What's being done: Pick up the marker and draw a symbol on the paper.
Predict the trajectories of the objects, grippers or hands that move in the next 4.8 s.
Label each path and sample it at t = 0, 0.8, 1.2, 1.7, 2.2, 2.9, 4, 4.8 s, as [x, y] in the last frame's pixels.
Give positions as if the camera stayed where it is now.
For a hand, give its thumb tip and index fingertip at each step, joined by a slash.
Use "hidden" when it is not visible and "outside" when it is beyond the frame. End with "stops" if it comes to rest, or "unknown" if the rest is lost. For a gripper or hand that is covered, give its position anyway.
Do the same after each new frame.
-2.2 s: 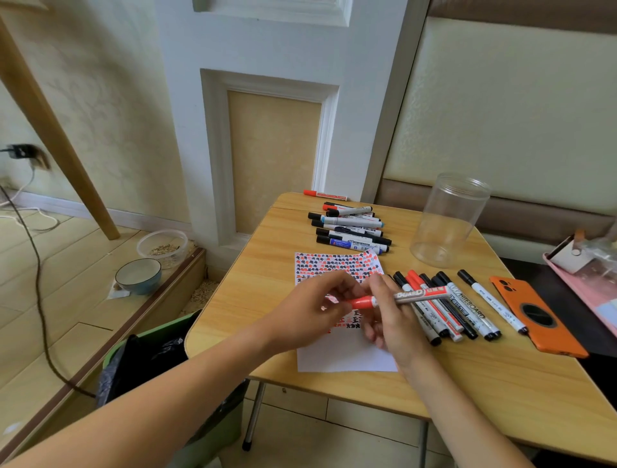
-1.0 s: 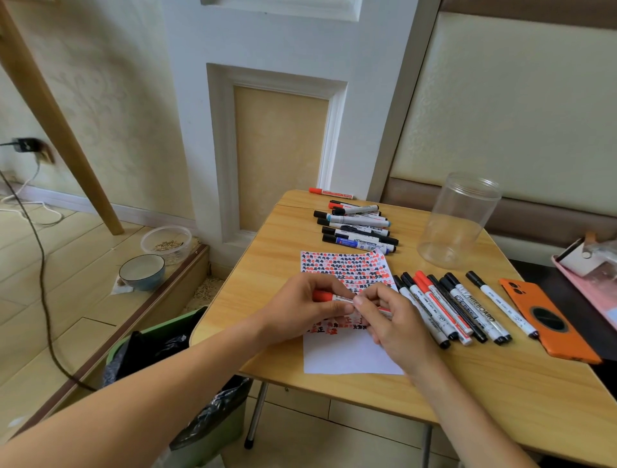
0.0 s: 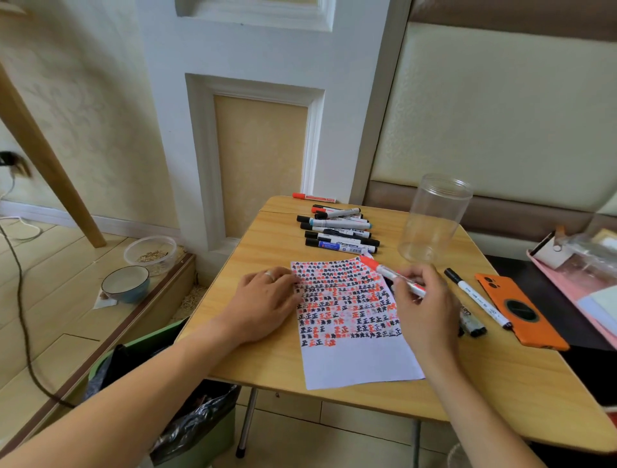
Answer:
white marker with red cap: [394, 276] [420, 293] [428, 291] [445, 298] stops
blue and white marker: [341, 247] [341, 247] [341, 247] [341, 247] [340, 248] [343, 305] [356, 308] [359, 310]
black cap of the blue marker: [312, 243] [312, 243] [312, 243] [312, 243] [314, 244] [306, 293] [298, 286] [304, 281]
left hand: [301, 291]/[302, 274] [301, 289]/[300, 268] [301, 286]/[300, 265] [303, 288]/[302, 266] [303, 287]/[298, 261] [312, 294]/[308, 299] [311, 283]/[308, 287] [308, 288]/[307, 269]
right hand: [398, 279]/[401, 277] [407, 308]/[406, 288] [408, 299]/[416, 282] [352, 247]/[347, 245] [339, 243]/[337, 240] [328, 308]/[332, 300] [329, 301]/[345, 299] [337, 300]/[347, 297]

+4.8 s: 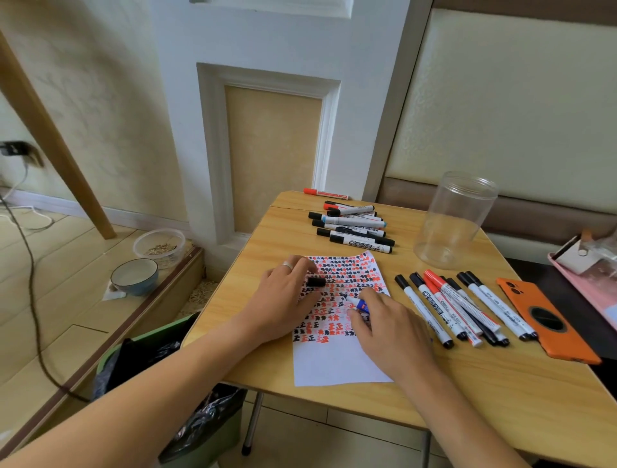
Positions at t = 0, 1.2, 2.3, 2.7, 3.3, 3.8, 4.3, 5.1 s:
blue and white marker: [374, 314] [383, 304] [377, 316] [378, 317] [380, 316] [375, 319] [379, 317] [393, 314]
left hand: [320, 289]/[319, 269] [317, 316]/[323, 291] [320, 320]/[322, 289] [319, 321]/[322, 290] [319, 320]/[322, 290] [319, 321]/[322, 291] [320, 321]/[322, 292] [320, 294]/[331, 286]
right hand: [351, 303]/[360, 299] [349, 305]/[357, 312] [337, 315]/[348, 324] [337, 317]/[349, 328] [340, 316]/[351, 326] [336, 320]/[348, 330] [340, 320]/[353, 329] [350, 306]/[358, 319]

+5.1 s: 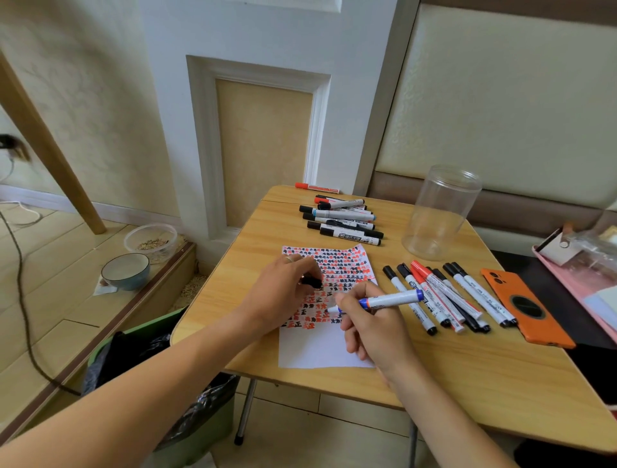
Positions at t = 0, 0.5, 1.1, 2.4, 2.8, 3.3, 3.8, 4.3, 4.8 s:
blue and white marker: [379, 302] [379, 304] [349, 292] [307, 281] [200, 240] [168, 347] hidden hidden hidden
black cap of the blue marker: [311, 282] [317, 300] [299, 295] [268, 288] hidden hidden hidden hidden hidden
left hand: [309, 285]/[320, 276] [317, 305]/[326, 295] [311, 298]/[311, 293] [296, 290]/[299, 281] [197, 256]/[193, 251] [166, 348]/[165, 341] [240, 261]/[247, 242] [302, 264]/[311, 252] [308, 267]/[313, 253]
right hand: [338, 295]/[345, 308] [334, 295]/[342, 302] [363, 275]/[352, 289] [330, 280]/[335, 276] [305, 298]/[303, 275] [300, 300]/[299, 279] [299, 298]/[297, 278] [299, 296]/[302, 270] [365, 232]/[357, 232]

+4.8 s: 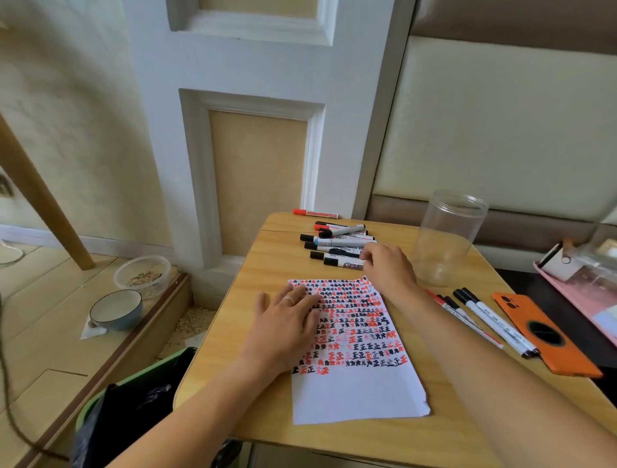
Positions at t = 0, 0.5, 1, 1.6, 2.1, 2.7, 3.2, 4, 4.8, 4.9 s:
white whiteboard marker with bold black lettering: [353, 263] [355, 258] [361, 329] [355, 338] [357, 341] [377, 345] [384, 337] [395, 332] [386, 338] [385, 339]
black whiteboard marker cap: [331, 262] [318, 256] [326, 325] hidden hidden [326, 304] [328, 311] stops
left hand: [317, 304]/[320, 287] [314, 294]/[304, 262] [332, 324]/[330, 327] [351, 331]/[329, 352] [346, 327]/[329, 341] [338, 306]/[331, 295] [317, 337]/[317, 324] [323, 361]/[331, 320] [326, 371]/[331, 320] [326, 371]/[331, 321]
right hand: [371, 260]/[363, 260] [358, 259]/[356, 256] [355, 334]/[348, 323] [345, 347]/[355, 349] [344, 349]/[354, 343] [354, 339]/[368, 339] [370, 330]/[380, 347] [362, 324]/[362, 331] [345, 341]/[359, 349] [344, 342]/[356, 351]

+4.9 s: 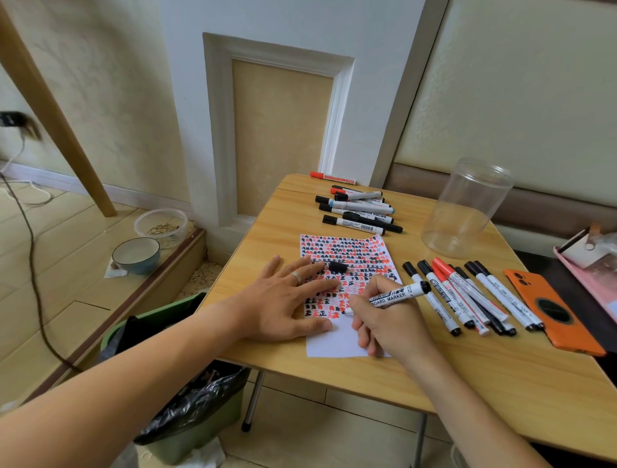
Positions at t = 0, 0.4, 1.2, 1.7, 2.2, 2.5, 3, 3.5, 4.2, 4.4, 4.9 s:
white whiteboard marker with bold black lettering: [390, 297] [388, 296] [390, 296] [388, 297] [389, 297] [390, 297] [401, 297] [405, 290] [385, 284] [364, 280] [360, 284]
black whiteboard marker cap: [337, 267] [337, 267] [337, 267] [337, 267] [337, 267] [337, 267] [338, 270] [338, 277] [338, 281] [318, 276] [318, 279]
left hand: [330, 319]/[339, 277] [330, 317]/[338, 277] [329, 317]/[338, 277] [329, 318]/[338, 276] [329, 319]/[338, 277] [328, 304]/[334, 280] [339, 273]/[345, 255] [335, 279]/[341, 272] [350, 284]/[347, 281] [333, 277]/[329, 273] [353, 287]/[352, 279]
right hand: [351, 296]/[361, 306] [349, 297]/[359, 305] [352, 298]/[361, 305] [349, 298]/[359, 306] [349, 301]/[359, 307] [351, 301]/[361, 306] [359, 292]/[367, 303] [366, 277]/[370, 284] [400, 255]/[365, 277] [383, 273]/[371, 278] [365, 282]/[366, 287]

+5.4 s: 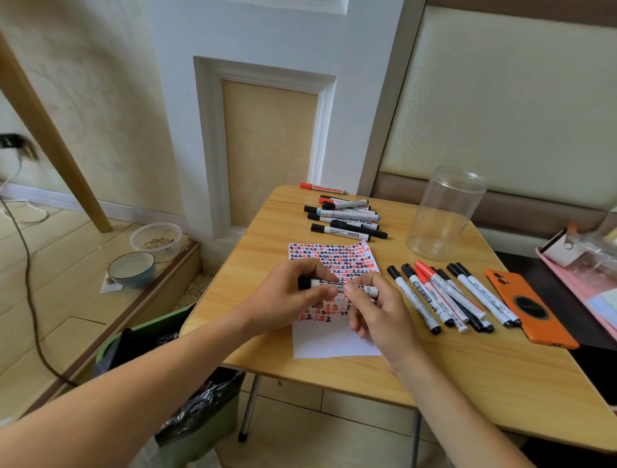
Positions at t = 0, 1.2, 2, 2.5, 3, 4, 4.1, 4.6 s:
white whiteboard marker with bold black lettering: [342, 288] [417, 294] stops
black whiteboard marker cap: [304, 284] [400, 270] stops
white marker with black cap and barcode: [340, 233] [340, 233] [340, 233] [339, 232] [331, 236] [340, 296] [340, 296] [365, 298]
left hand: [335, 290]/[333, 285] [314, 292]/[316, 267] [310, 276]/[310, 253] [309, 274]/[308, 253] [307, 272]/[307, 246] [333, 288]/[326, 306] [332, 287]/[325, 304] [321, 277]/[320, 277]
right hand: [347, 284]/[349, 290] [412, 300]/[417, 294] [367, 253]/[367, 253] [341, 230]/[337, 220] [332, 240]/[331, 231] [332, 302]/[339, 298] [333, 300]/[337, 293] [355, 295]/[362, 288]

